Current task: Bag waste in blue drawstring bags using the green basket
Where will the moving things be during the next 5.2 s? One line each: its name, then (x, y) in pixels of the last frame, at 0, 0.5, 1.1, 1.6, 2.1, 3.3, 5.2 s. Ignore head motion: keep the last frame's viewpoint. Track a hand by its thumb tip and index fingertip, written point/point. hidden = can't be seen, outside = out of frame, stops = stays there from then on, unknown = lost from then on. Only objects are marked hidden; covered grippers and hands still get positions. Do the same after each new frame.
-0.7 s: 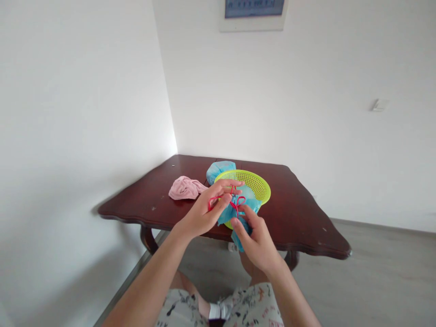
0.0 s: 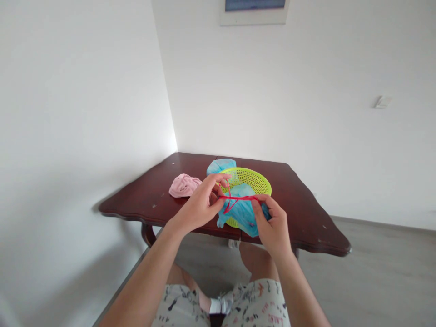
blue drawstring bag: (242, 207) (247, 212) (252, 201) (253, 209) (257, 210) (252, 208) (257, 205)
left hand: (224, 199)/(231, 180) (204, 175)/(208, 186) (177, 174)/(183, 182) (170, 184)/(164, 197) (184, 181)/(173, 196) (208, 226)/(196, 178) (258, 236)/(251, 190)
right hand: (251, 200)/(248, 203) (287, 192)/(283, 211) (317, 193)/(316, 181) (331, 205)/(332, 215) (345, 204)/(348, 207) (316, 206)/(348, 186) (237, 206)/(238, 223)

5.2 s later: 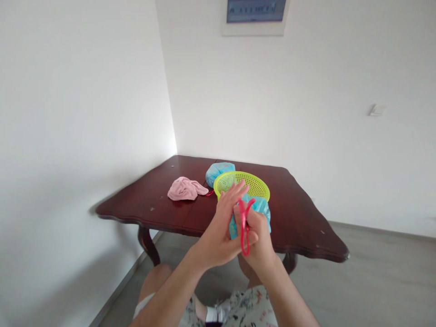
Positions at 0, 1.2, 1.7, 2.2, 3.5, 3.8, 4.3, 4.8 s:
blue drawstring bag: (255, 209) (240, 206) (244, 210) (243, 207) (248, 213) (252, 212) (243, 210) (239, 207)
right hand: (236, 209)/(236, 227) (234, 241)/(251, 258) (248, 246)/(255, 265) (238, 225)/(238, 230) (270, 224)/(268, 229) (244, 245)/(241, 250) (251, 228)/(237, 223) (260, 204)/(255, 207)

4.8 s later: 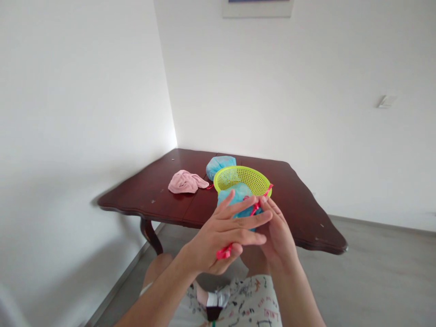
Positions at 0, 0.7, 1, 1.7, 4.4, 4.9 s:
blue drawstring bag: (240, 200) (242, 208) (241, 206) (239, 201) (252, 165) (252, 165)
pink cloth: (185, 182) (185, 182) (185, 182) (185, 182) (228, 246) (225, 239)
left hand: (244, 250)/(263, 246) (217, 217)/(222, 224) (229, 220)/(223, 218) (219, 240)/(221, 221) (231, 280)/(228, 251) (245, 294)/(233, 242)
right hand: (261, 198)/(256, 200) (282, 186)/(277, 195) (251, 217)/(250, 217) (243, 208)/(243, 209) (237, 232)/(249, 209) (207, 273)/(231, 240)

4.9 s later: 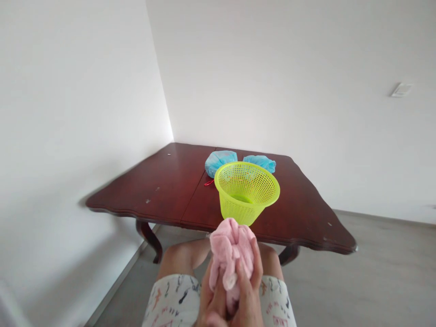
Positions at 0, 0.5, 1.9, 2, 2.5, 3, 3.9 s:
pink cloth: (232, 254) (250, 258) (254, 205) (254, 203) (262, 201) (258, 198) (177, 197)
green plastic basket: (245, 193) (245, 193) (247, 198) (248, 200) (249, 196) (251, 193) (239, 183)
left hand: (256, 314)/(239, 250) (235, 308)/(247, 278) (245, 209)/(227, 195) (246, 207)/(228, 194) (249, 206)/(230, 193) (253, 205)/(234, 190) unknown
right hand: (211, 290)/(239, 254) (253, 260)/(254, 251) unknown

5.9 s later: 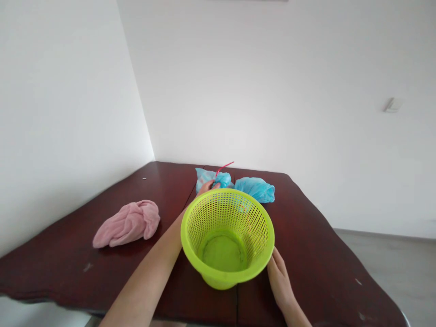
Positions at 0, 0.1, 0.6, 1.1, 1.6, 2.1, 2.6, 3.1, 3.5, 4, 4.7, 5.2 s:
blue drawstring bag: (214, 180) (218, 177) (220, 181) (223, 177) (221, 176) (223, 180) (228, 179) (227, 177) (223, 172) (218, 176) stops
left hand: (223, 180)/(221, 181) (222, 176)/(222, 176) (228, 176)/(226, 179) (210, 165)/(213, 165) (216, 166)/(213, 163) (215, 175)/(220, 169) (196, 171)/(195, 169) (197, 171)/(199, 159) (188, 157)/(192, 151) (206, 157)/(204, 151) (211, 165)/(204, 141) (206, 166)/(203, 152)
right hand: (266, 247)/(261, 241) (272, 228)/(266, 227) (228, 177)/(230, 174) (243, 166)/(247, 172) (238, 175)/(237, 168) (232, 171)/(235, 177) (257, 162)/(257, 169) (262, 159)/(263, 169) (252, 173)/(252, 167) (234, 182)/(237, 174) (225, 187)/(229, 181) unknown

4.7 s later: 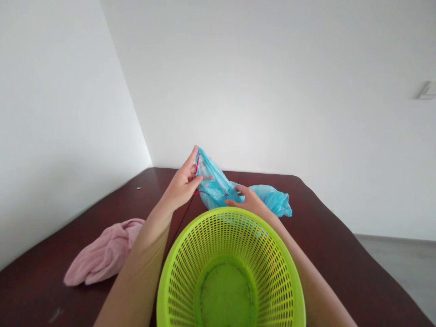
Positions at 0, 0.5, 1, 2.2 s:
blue drawstring bag: (217, 186) (220, 189) (223, 192) (230, 192)
left hand: (207, 177)/(198, 147) (202, 177)/(197, 160) (215, 175)/(213, 183) (199, 181)/(202, 174)

